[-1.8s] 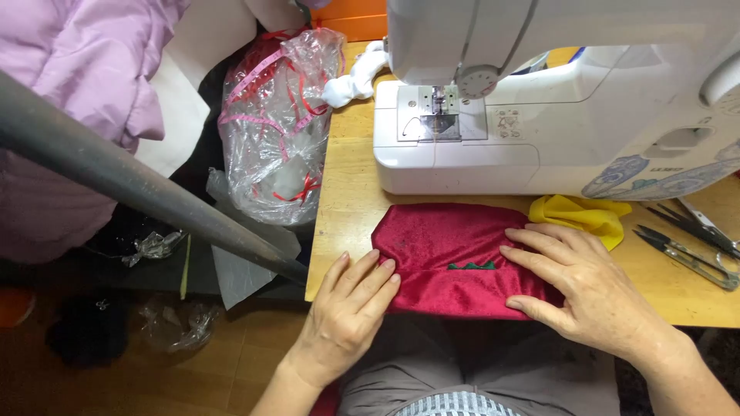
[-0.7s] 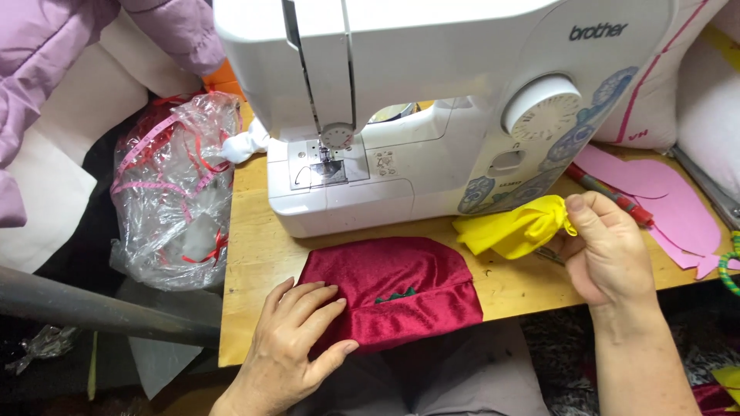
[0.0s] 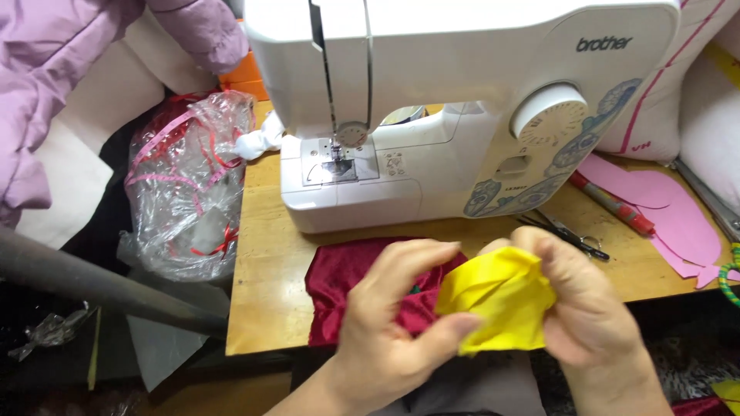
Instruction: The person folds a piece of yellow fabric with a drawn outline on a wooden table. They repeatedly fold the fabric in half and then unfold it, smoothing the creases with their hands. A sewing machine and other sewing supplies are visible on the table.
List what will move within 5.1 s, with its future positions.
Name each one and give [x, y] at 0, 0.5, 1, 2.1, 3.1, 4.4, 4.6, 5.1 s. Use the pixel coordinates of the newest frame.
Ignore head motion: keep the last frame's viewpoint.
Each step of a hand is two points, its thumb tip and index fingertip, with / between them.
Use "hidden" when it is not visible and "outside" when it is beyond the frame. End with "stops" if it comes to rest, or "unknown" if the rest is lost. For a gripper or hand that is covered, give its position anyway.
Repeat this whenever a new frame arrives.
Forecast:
yellow fabric with drawn outline: [497, 300] [440, 287] [440, 271] [367, 210] [350, 270] [378, 311] [379, 312] [385, 314]
left hand: [476, 318]/[453, 251] [398, 257]/[398, 257] [344, 223]/[360, 232] [230, 145]/[271, 146] [263, 171]/[296, 176] [427, 279]/[431, 276] [416, 299]/[405, 262] [333, 312]/[326, 310]
right hand: [544, 246]/[526, 275] [475, 297]/[472, 275] [527, 234]/[511, 225] [474, 150]/[456, 152] [479, 300]/[459, 269] [437, 306]/[460, 228] [424, 274]/[420, 268] [480, 305]/[478, 294]

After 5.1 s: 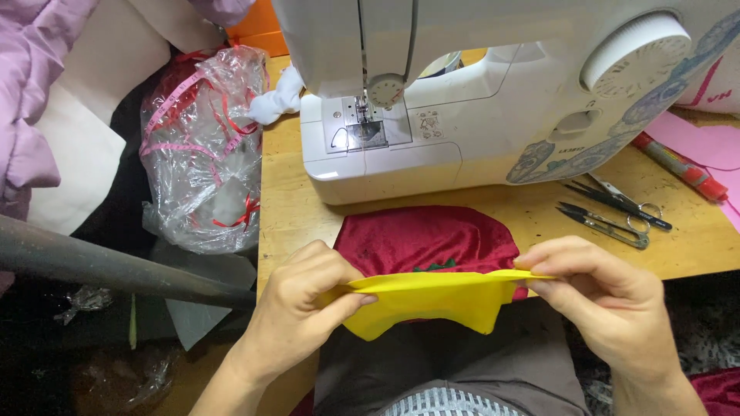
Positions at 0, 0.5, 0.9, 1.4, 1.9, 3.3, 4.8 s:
yellow fabric with drawn outline: [430, 298] [488, 338] [470, 329] [440, 251] [426, 265] [428, 265] [427, 256]
left hand: [373, 295]/[364, 293] [371, 354]/[381, 363] [376, 360]/[369, 347] [327, 295]/[345, 283] [339, 319]/[357, 315] [352, 315]/[360, 312] [360, 259]/[353, 263]
right hand: [537, 288]/[535, 276] [591, 347]/[594, 333] [586, 347]/[585, 333] [549, 278]/[549, 271] [512, 299]/[512, 300] [510, 309]/[513, 301] [510, 294]/[511, 286]

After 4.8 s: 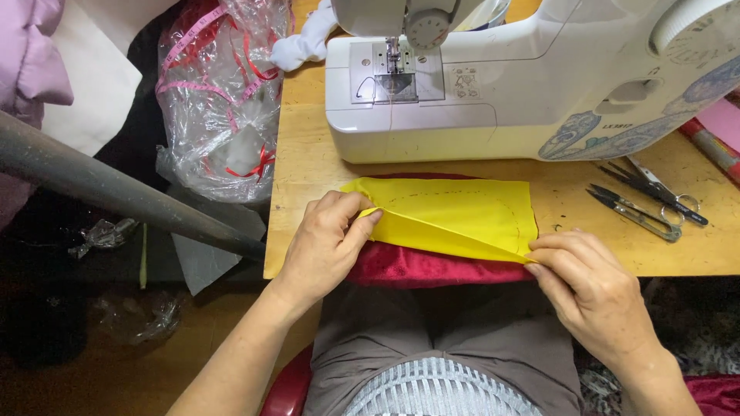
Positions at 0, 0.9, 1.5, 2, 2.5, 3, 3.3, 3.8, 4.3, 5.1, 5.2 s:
yellow fabric with drawn outline: [445, 220] [451, 233] [468, 212] [478, 212] [487, 236] [477, 243] [480, 242] [477, 244] [484, 239] [505, 229] [499, 225]
left hand: [375, 216]/[367, 220] [375, 283]/[373, 278] [498, 221]/[523, 212] [517, 194]/[534, 193] [537, 203]/[542, 205] [540, 212]/[532, 212] [548, 209]/[541, 210] [546, 215]/[545, 210] [547, 200]/[549, 198] [520, 192]/[531, 181] [439, 185]/[434, 190]
right hand: [528, 267]/[530, 260] [550, 274]/[542, 266] [566, 256]/[558, 247] [558, 258]/[549, 252] [569, 277]/[561, 273] [570, 293]/[563, 285] [572, 299]/[565, 292] [564, 289]/[575, 286] [567, 286]/[576, 279] [553, 249]/[551, 232] [551, 250]/[548, 234]

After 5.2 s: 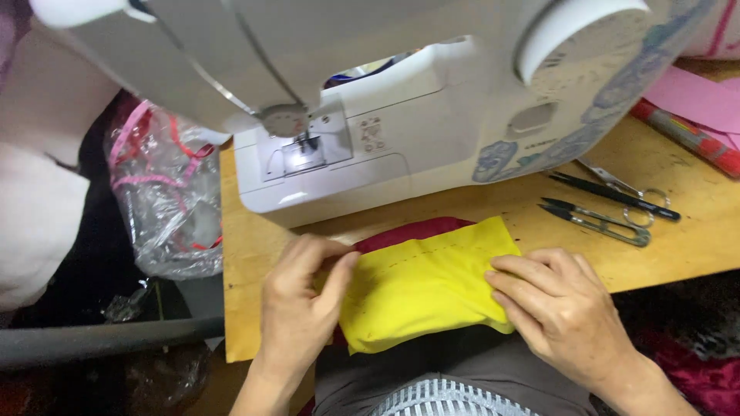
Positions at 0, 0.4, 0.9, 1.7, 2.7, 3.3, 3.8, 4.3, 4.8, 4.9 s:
yellow fabric with drawn outline: [428, 283] [413, 289] [414, 286] [417, 285] [417, 288] [427, 286] [446, 380] [416, 281] stops
left hand: [353, 258]/[350, 263] [335, 293]/[326, 289] [325, 305]/[315, 317] [325, 282]/[315, 267] [331, 273]/[324, 277] [343, 305]/[342, 275] [314, 376]/[318, 364] [305, 277]/[308, 272] [335, 285]/[332, 282] [346, 283]/[343, 279]
right hand: [494, 295]/[488, 278] [488, 293]/[488, 282] [492, 308]/[496, 292] [492, 305]/[494, 296] [495, 302]/[498, 293] [543, 253]/[547, 260] [629, 331]/[625, 325] [538, 264]/[537, 261] [514, 271]/[520, 272] [514, 271]/[524, 274]

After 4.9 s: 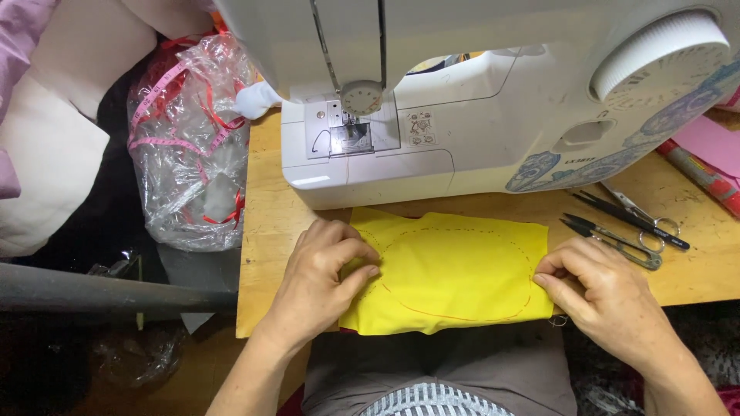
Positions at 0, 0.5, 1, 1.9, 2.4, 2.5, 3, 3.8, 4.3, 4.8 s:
yellow fabric with drawn outline: [446, 272] [448, 276] [451, 275] [437, 268] [446, 268] [446, 268] [447, 267] [450, 272] [464, 285] [454, 281]
left hand: [377, 270]/[375, 265] [382, 263]/[375, 268] [380, 258]/[374, 262] [531, 282]/[524, 275] [528, 276]/[528, 275] [529, 275]/[529, 276] [531, 278]/[532, 279] [554, 273]/[543, 276] [527, 245]/[518, 246] [453, 231]/[447, 232]
right hand: [538, 278]/[547, 283] [539, 280]/[550, 281] [553, 275]/[559, 285] [567, 283]/[573, 290] [566, 286]/[574, 290] [567, 286]/[575, 291] [573, 291]/[579, 299] [577, 291]/[582, 297] [529, 298]/[550, 283] [488, 268]/[484, 248]

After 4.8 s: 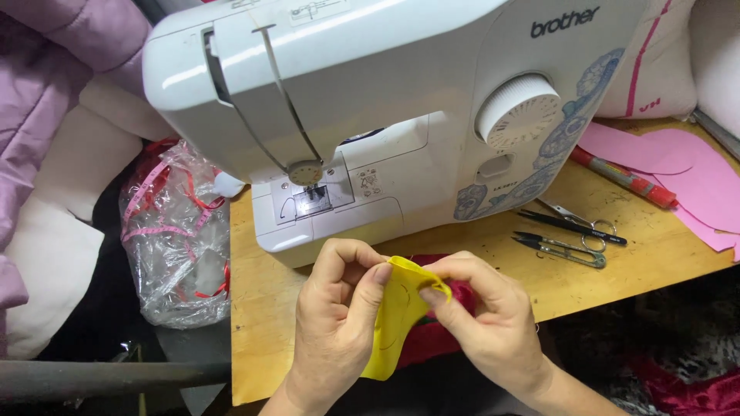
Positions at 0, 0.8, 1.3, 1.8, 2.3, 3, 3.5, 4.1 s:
yellow fabric with drawn outline: [399, 310] [401, 281] [326, 295] [303, 279] [346, 338] [350, 327] [340, 329] [339, 327]
red velvet fabric piece with green trim: [425, 314] [425, 314] [425, 314] [425, 314] [425, 314] [485, 291] [517, 267] [525, 254]
left hand: [386, 268]/[383, 269] [400, 300]/[367, 167] [328, 210]/[330, 211] [197, 156]/[208, 138] [209, 298]/[204, 268] [263, 342]/[268, 315] [300, 326]/[300, 310] [410, 299]/[410, 297]
right hand: [427, 293]/[421, 277] [428, 230]/[419, 227] [389, 334]/[392, 215] [360, 357]/[354, 259] [455, 332]/[450, 293] [524, 297]/[504, 271] [522, 250]/[514, 244] [452, 302]/[453, 299]

